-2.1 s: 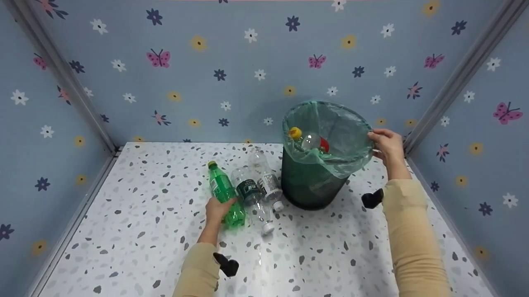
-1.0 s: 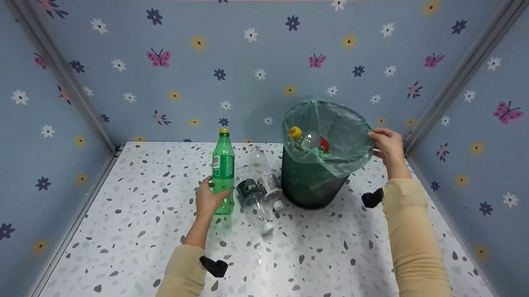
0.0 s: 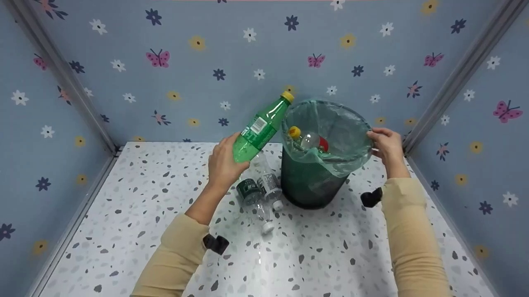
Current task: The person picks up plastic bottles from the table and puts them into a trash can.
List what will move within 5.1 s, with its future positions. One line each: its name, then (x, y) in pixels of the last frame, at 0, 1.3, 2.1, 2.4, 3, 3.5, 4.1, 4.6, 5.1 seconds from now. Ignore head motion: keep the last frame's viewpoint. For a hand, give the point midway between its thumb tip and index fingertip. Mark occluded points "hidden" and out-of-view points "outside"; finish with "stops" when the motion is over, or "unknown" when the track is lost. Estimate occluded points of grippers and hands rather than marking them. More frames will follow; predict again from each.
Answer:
green soda bottle with yellow cap: (260, 131) (287, 110) (314, 119) stops
left hand: (238, 143) (286, 104) (275, 97) (252, 120) (240, 157) (241, 180) (243, 190) (243, 192) (239, 187)

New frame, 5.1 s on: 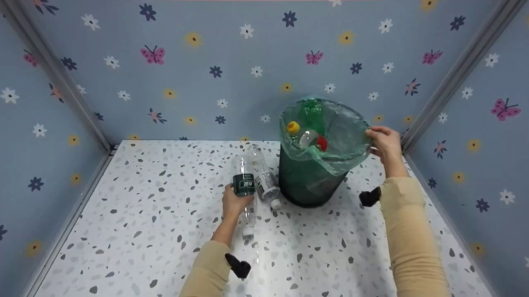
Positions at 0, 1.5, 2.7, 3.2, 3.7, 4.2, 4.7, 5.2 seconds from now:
clear bottle with dark green label: (245, 191) (283, 117) (320, 120) (328, 127) stops
left hand: (237, 186) (271, 115) (314, 111) (303, 109) (275, 117) (258, 145) (254, 169) (255, 178)

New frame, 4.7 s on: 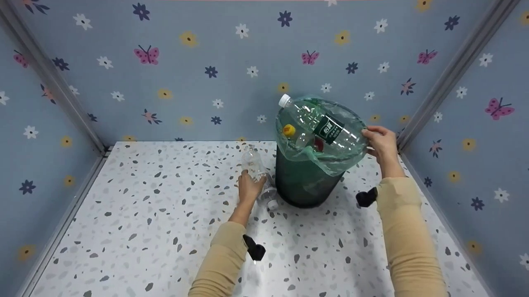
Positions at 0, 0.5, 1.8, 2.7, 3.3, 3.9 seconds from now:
clear bottle with white label: (259, 174) (258, 175) (255, 175) (254, 149) (269, 143) (290, 137)
left hand: (250, 170) (252, 179) (249, 181) (241, 156) (251, 144) (270, 130)

